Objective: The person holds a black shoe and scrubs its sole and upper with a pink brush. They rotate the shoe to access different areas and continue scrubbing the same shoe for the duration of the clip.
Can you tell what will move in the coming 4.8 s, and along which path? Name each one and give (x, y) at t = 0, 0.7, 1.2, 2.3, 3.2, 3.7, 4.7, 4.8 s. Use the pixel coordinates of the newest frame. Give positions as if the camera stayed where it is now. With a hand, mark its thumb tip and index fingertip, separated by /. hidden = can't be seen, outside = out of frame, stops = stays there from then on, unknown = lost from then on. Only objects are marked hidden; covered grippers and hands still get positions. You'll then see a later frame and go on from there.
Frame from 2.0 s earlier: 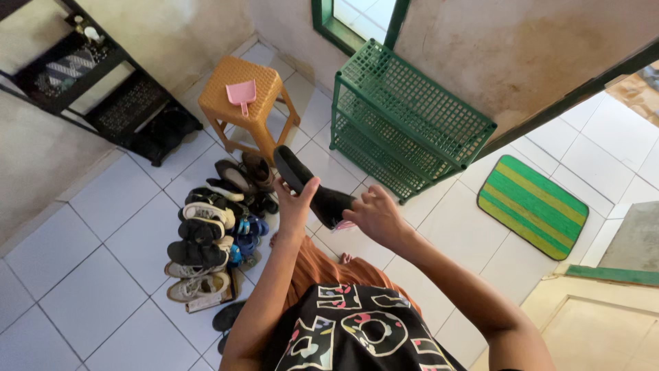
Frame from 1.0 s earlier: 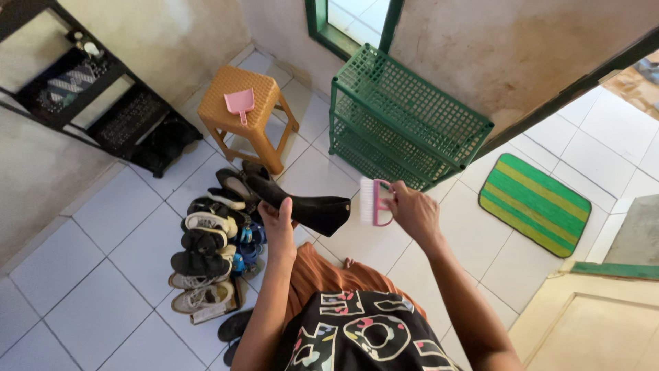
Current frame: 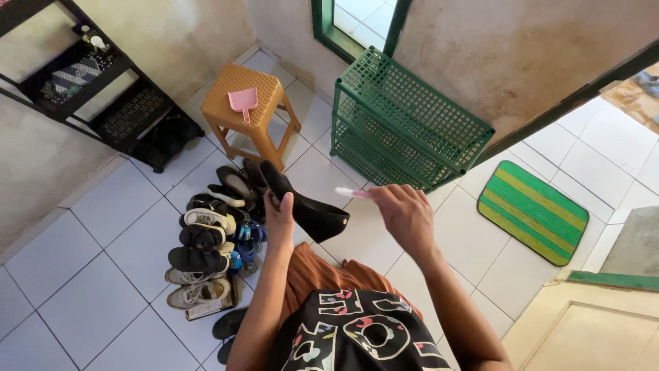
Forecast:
black flat shoe: (304, 207) (297, 206) (287, 198) (303, 196) (318, 197) (320, 199) (331, 216) (325, 209)
pink brush with white bristles: (353, 193) (335, 219) (350, 217) (333, 228) (354, 212) (356, 213) (326, 196) (322, 212)
left hand: (289, 195)/(280, 185) (286, 184)/(273, 181) (266, 181)/(260, 181) (303, 196)/(317, 203) (308, 203)/(323, 208) (312, 204)/(326, 208) (332, 222)/(318, 194) (329, 223)/(313, 194)
right hand: (378, 202)/(371, 197) (352, 236)/(328, 226) (360, 228)/(341, 221) (353, 229)/(355, 219) (365, 209)/(366, 196) (366, 210)/(369, 200) (354, 212)/(335, 197) (356, 223)/(333, 209)

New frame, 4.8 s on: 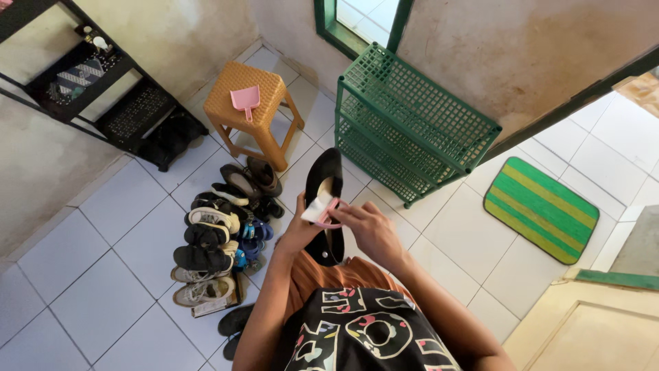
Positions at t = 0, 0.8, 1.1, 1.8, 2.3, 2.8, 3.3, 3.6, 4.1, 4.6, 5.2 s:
black flat shoe: (325, 207) (337, 203) (341, 209) (338, 205) (331, 203) (332, 207) (331, 196) (323, 186) (323, 188) (332, 197) (324, 193)
pink brush with white bristles: (322, 211) (335, 187) (335, 202) (340, 193) (342, 211) (357, 200) (350, 181) (355, 181) (345, 192) (354, 220) (346, 201)
left hand: (330, 221)/(313, 193) (346, 219)/(321, 186) (347, 224)/(326, 190) (349, 219)/(322, 186) (341, 221)/(318, 189) (342, 225)/(319, 188) (335, 214)/(314, 174) (330, 207)/(313, 165) (327, 211)/(310, 170) (336, 220)/(322, 177) (329, 215)/(314, 174)
right hand: (356, 222)/(333, 208) (357, 210)/(343, 187) (355, 217)/(341, 201) (361, 214)/(348, 198) (361, 223)/(351, 207) (378, 218)/(369, 207) (380, 201)/(368, 192) (379, 198)/(370, 188) (373, 206)/(370, 201) (372, 208)/(370, 209) (365, 205)/(369, 207)

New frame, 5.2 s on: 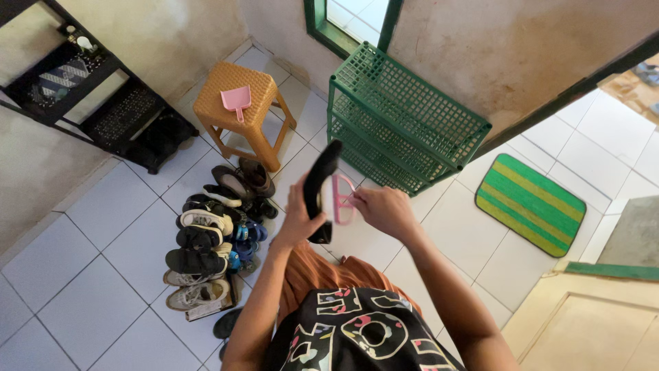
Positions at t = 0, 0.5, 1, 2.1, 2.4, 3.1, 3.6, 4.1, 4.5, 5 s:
black flat shoe: (317, 192) (318, 192) (314, 204) (309, 189) (312, 186) (314, 184) (310, 207) (301, 209) (302, 212) (310, 214)
pink brush with white bristles: (340, 199) (342, 203) (347, 204) (344, 229) (336, 228) (338, 184) (338, 198) (347, 212) (343, 211) (338, 227)
left hand: (323, 213)/(307, 172) (323, 217)/(307, 177) (320, 225)/(305, 185) (306, 210)/(298, 172) (310, 207)/(301, 169) (314, 208)/(304, 172) (308, 218)/(302, 189) (292, 217)/(295, 200) (292, 216)/(301, 215) (303, 213)/(313, 203)
right hand: (359, 203)/(363, 205) (358, 204)/(363, 205) (352, 209)/(357, 210) (361, 223)/(361, 223) (354, 224)/(357, 226) (354, 195)/(356, 195) (360, 201)/(355, 198) (366, 208)/(365, 209) (364, 211)/(360, 210) (361, 222)/(362, 223)

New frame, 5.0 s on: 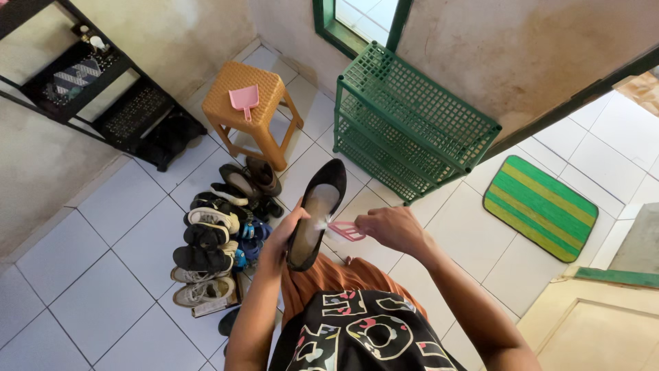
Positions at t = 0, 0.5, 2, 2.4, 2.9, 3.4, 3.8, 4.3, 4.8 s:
black flat shoe: (315, 214) (312, 224) (318, 231) (320, 229) (327, 230) (328, 231) (320, 234) stops
pink brush with white bristles: (343, 229) (352, 207) (367, 185) (360, 188) (360, 181) (342, 208) (341, 199) (348, 202) (347, 197)
left hand: (308, 214)/(317, 204) (305, 222)/(308, 202) (312, 229)/(306, 207) (316, 230)/(312, 204) (324, 231)/(318, 201) (331, 237)/(320, 202) (325, 238)/(320, 202) (325, 235)/(322, 198) (317, 232)/(317, 202)
right hand: (366, 224)/(366, 225) (379, 209)/(372, 208) (384, 201)/(383, 197) (380, 204)/(385, 206) (379, 199)/(380, 197) (367, 214)/(364, 211) (367, 212)/(365, 208) (371, 210)/(373, 208) (367, 206)/(368, 204)

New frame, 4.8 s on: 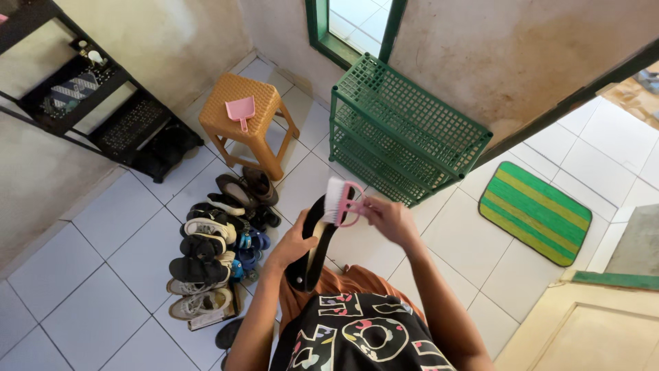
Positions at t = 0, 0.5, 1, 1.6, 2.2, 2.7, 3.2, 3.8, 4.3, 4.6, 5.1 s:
black flat shoe: (314, 240) (316, 234) (315, 231) (299, 225) (309, 219) (315, 220) (328, 236) (332, 234) (328, 225) (328, 231) (325, 229)
pink brush with white bristles: (344, 203) (338, 199) (334, 207) (317, 228) (330, 201) (337, 193) (342, 185) (340, 193) (332, 200) (348, 186) (342, 187)
left hand: (315, 238)/(314, 208) (312, 234)/(312, 208) (312, 230)/(312, 211) (295, 225)/(311, 232) (304, 222)/(321, 226) (309, 225)/(326, 226) (323, 233)/(324, 221) (328, 231)/(315, 210) (332, 230)/(313, 201) (334, 239)/(316, 207) (329, 238)/(315, 205)
right hand: (363, 212)/(364, 210) (364, 218)/(354, 208) (356, 227)/(346, 219) (347, 245)/(337, 231) (352, 227)/(344, 210) (358, 215)/(350, 204) (362, 205)/(355, 196) (361, 217)/(351, 202) (357, 227)/(347, 212) (366, 209)/(357, 195) (362, 208)/(354, 198)

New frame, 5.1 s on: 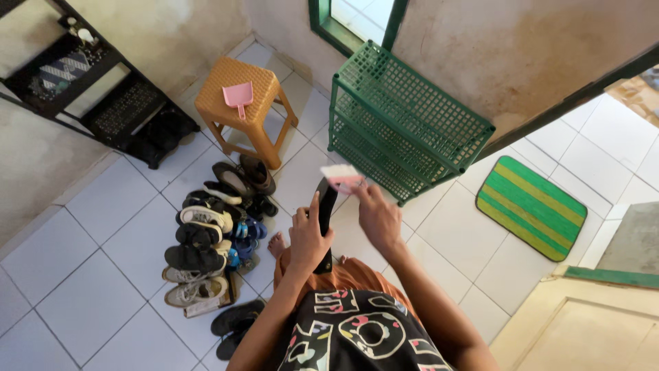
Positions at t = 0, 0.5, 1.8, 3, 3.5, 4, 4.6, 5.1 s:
black flat shoe: (324, 222) (322, 218) (317, 216) (306, 196) (292, 188) (309, 196) (303, 195) (284, 192)
pink brush with white bristles: (343, 179) (361, 162) (362, 191) (324, 213) (323, 233) (339, 196) (340, 182) (354, 211)
left hand: (328, 230)/(315, 196) (324, 234)/(315, 195) (327, 234)/(308, 209) (299, 187)/(298, 196) (287, 182)/(285, 192) (303, 187)/(299, 200) (315, 195)/(293, 184) (295, 196)/(273, 183)
right hand: (363, 201)/(355, 190) (382, 189)/(376, 181) (380, 198)/(374, 198) (342, 238)/(331, 225) (346, 242)/(332, 236) (331, 217)/(340, 210) (346, 198)/(354, 194) (363, 209)/(368, 204)

